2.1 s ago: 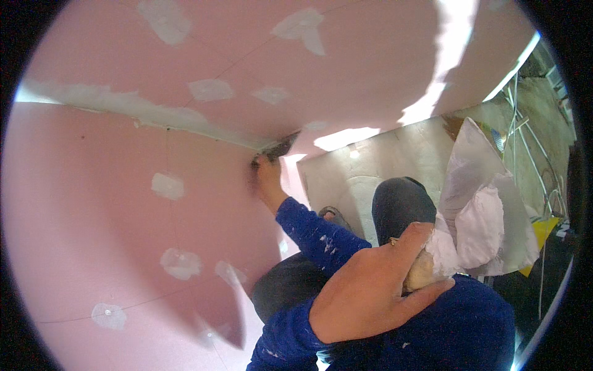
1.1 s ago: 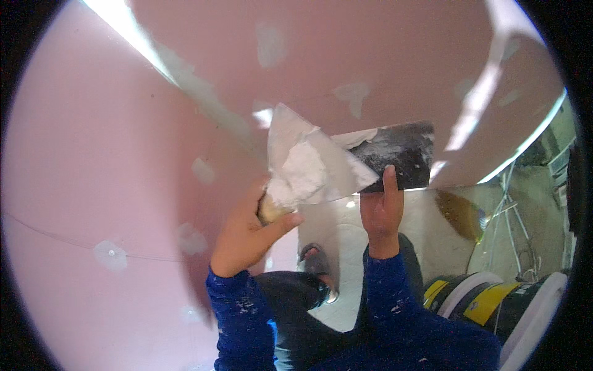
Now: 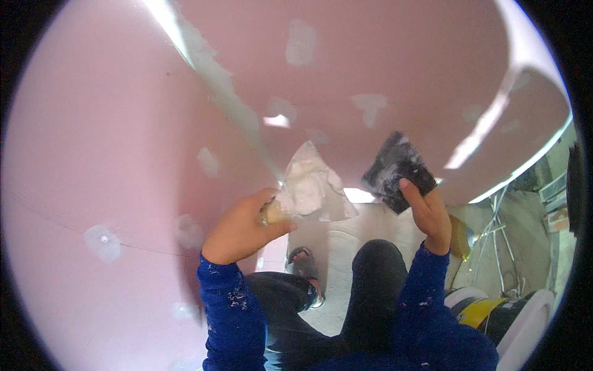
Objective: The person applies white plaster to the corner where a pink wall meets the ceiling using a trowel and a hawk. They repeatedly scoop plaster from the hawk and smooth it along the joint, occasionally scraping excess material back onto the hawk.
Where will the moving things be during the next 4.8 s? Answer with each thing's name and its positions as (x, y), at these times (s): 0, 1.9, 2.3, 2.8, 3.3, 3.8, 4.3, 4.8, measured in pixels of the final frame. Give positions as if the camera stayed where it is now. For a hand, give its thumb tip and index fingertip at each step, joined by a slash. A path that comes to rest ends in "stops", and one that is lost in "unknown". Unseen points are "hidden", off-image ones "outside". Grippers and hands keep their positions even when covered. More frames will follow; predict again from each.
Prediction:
wide putty knife with wooden handle: (302, 193) (409, 242) (399, 229) (332, 212) (325, 200) (367, 225) (316, 191) (328, 212)
dark rectangular metal scraper: (397, 172) (234, 132) (242, 159) (383, 187) (417, 172) (387, 162) (403, 203) (358, 220)
left hand: (294, 228)/(280, 201) (393, 284)/(380, 239) (374, 275)/(364, 229) (314, 251)/(313, 207) (305, 243)/(296, 200) (342, 261)/(334, 222) (301, 225)/(289, 196) (314, 242)/(309, 215)
right hand: (399, 182)/(394, 166) (243, 151)/(237, 124) (262, 169)/(248, 148) (387, 207)/(378, 188) (415, 187)/(406, 166) (366, 169)/(354, 177) (419, 190)/(407, 182) (366, 212)/(359, 207)

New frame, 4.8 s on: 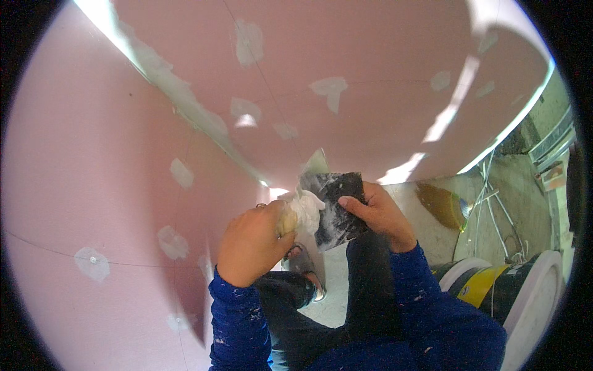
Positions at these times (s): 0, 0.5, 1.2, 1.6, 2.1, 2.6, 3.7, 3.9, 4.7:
wide putty knife with wooden handle: (302, 204) (293, 199) (298, 184) (302, 180) (274, 154) (262, 168) (196, 148) (205, 155) (183, 165)
dark rectangular metal scraper: (335, 208) (346, 206) (352, 181) (363, 162) (355, 183) (366, 201) (363, 165) (313, 201) (296, 210)
left hand: (293, 236)/(284, 209) (285, 233)/(274, 206) (290, 226)/(281, 203) (285, 228)/(277, 199) (273, 208)/(253, 182) (268, 208)/(253, 194) (222, 180)/(212, 171) (227, 184)/(219, 172) (190, 193)/(199, 173)
right hand: (342, 199)/(335, 194) (358, 195)/(345, 189) (362, 204)/(354, 182) (370, 175)/(364, 154) (375, 182)/(363, 185) (370, 195)/(347, 181) (356, 184)/(351, 167) (310, 210)/(307, 204) (288, 212)/(287, 210)

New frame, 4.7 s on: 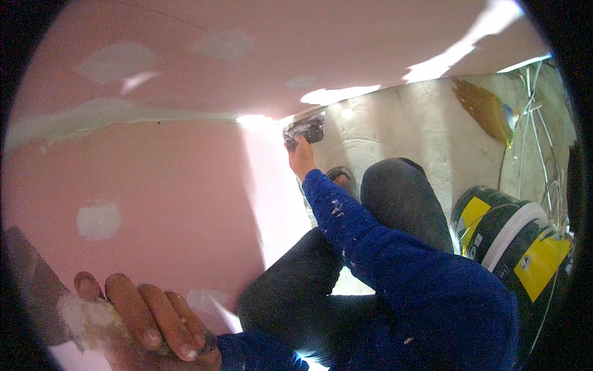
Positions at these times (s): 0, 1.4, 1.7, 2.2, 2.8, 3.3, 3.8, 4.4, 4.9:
wide putty knife with wooden handle: (51, 306) (67, 269) (63, 277) (80, 285) (70, 270) (63, 297) (72, 301) (80, 281) (69, 278)
dark rectangular metal scraper: (305, 130) (258, 119) (292, 130) (292, 125) (274, 122) (265, 131) (292, 127) (285, 124) (238, 119)
left hand: (93, 328)/(80, 273) (126, 290)/(120, 233) (128, 293)/(115, 236) (142, 327)/(147, 304) (147, 292)/(136, 234) (139, 314)/(116, 253) (143, 322)/(141, 296) (153, 312)/(146, 275) (137, 296)/(120, 243)
right hand: (296, 136)/(294, 133) (242, 128)/(240, 125) (280, 134)/(279, 132) (283, 125)/(282, 124) (257, 134)/(253, 128) (254, 135)/(246, 135) (283, 129)/(281, 125) (271, 128)/(272, 122) (211, 129)/(211, 122)

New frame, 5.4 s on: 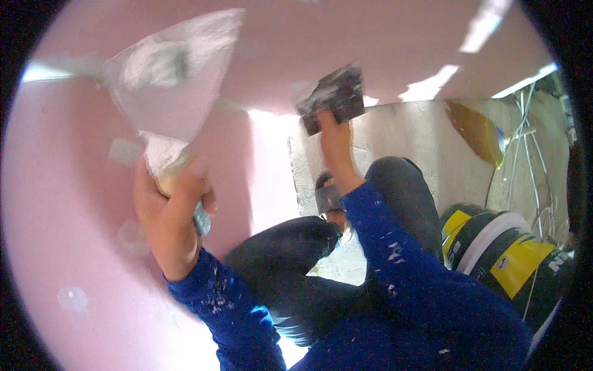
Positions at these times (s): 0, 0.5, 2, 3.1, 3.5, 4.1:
wide putty knife with wooden handle: (170, 111) (254, 117) (169, 106) (85, 219) (84, 232) (89, 226)
dark rectangular metal scraper: (331, 98) (401, 90) (271, 38) (99, 126) (89, 154) (94, 151)
left hand: (191, 160)/(180, 142) (248, 177)/(237, 140) (186, 156)/(187, 112) (88, 233)/(87, 186) (126, 194)/(99, 170) (80, 219)/(88, 162)
right hand: (317, 108)/(317, 104) (395, 108)/(407, 68) (221, 65)/(218, 48) (315, 137)/(319, 135) (325, 132)/(330, 124) (339, 126)/(347, 120)

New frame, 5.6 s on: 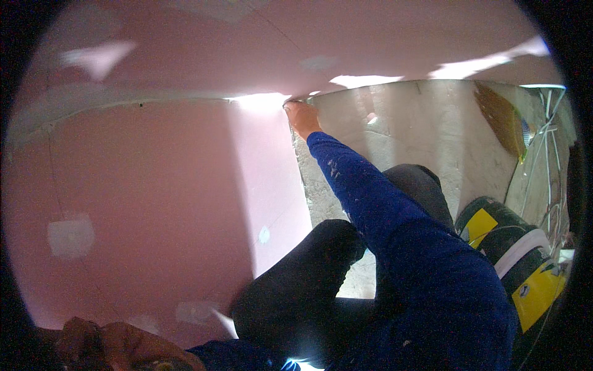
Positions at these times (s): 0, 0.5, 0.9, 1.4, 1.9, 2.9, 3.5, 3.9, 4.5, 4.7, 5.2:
wide putty knife with wooden handle: hidden hidden hidden outside outside outside hidden hidden (264, 225) (275, 196) (494, 33)
dark rectangular metal scraper: hidden hidden hidden hidden hidden hidden hidden hidden (211, 249) (218, 236) (302, 233)
right hand: (287, 109)/(288, 108) (287, 107)/(291, 111) (289, 115)/(291, 113) (291, 117)/(291, 111) (288, 112)/(289, 111) (327, 123)/(329, 122) (355, 123)/(356, 119) (375, 124)/(373, 118) (400, 270)/(353, 237) (344, 282)/(315, 214) (492, 194)/(486, 91)

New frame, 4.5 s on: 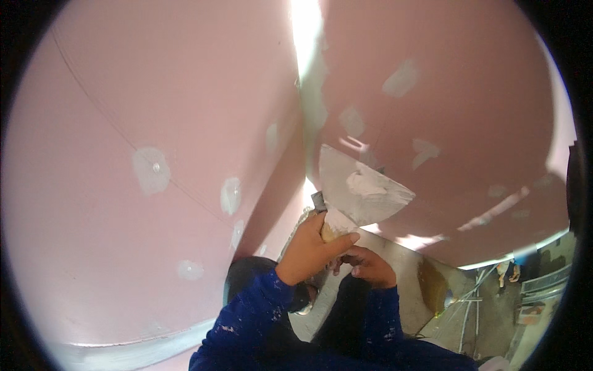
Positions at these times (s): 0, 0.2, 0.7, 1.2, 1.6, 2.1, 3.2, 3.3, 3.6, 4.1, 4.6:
wide putty knife with wooden handle: (352, 199) (352, 199) (414, 199) (355, 217) (344, 213) (401, 206) (327, 231) (323, 227) (314, 225) (315, 219) (309, 214)
dark rectangular metal scraper: (322, 200) (321, 201) (335, 224) (321, 216) (313, 218) (308, 212) (264, 218) (258, 218) (256, 217) (245, 176) (255, 170)
left hand: (355, 235)/(346, 225) (354, 236)/(343, 225) (305, 222)/(302, 193) (300, 198)/(317, 195) (299, 199)/(309, 188) (289, 195)/(304, 187) (238, 202)/(265, 180) (237, 200)/(264, 171) (240, 187)/(278, 181) (229, 175)/(268, 180) (234, 184)/(274, 174)
right hand: (352, 271)/(334, 254) (326, 264)/(330, 231) (398, 243)/(406, 217) (369, 245)/(367, 217) (359, 239)/(363, 211) (399, 231)/(381, 219) (337, 239)/(338, 236) (328, 232)/(330, 233) (320, 218)/(322, 222) (325, 214)/(320, 217) (319, 209)/(314, 215)

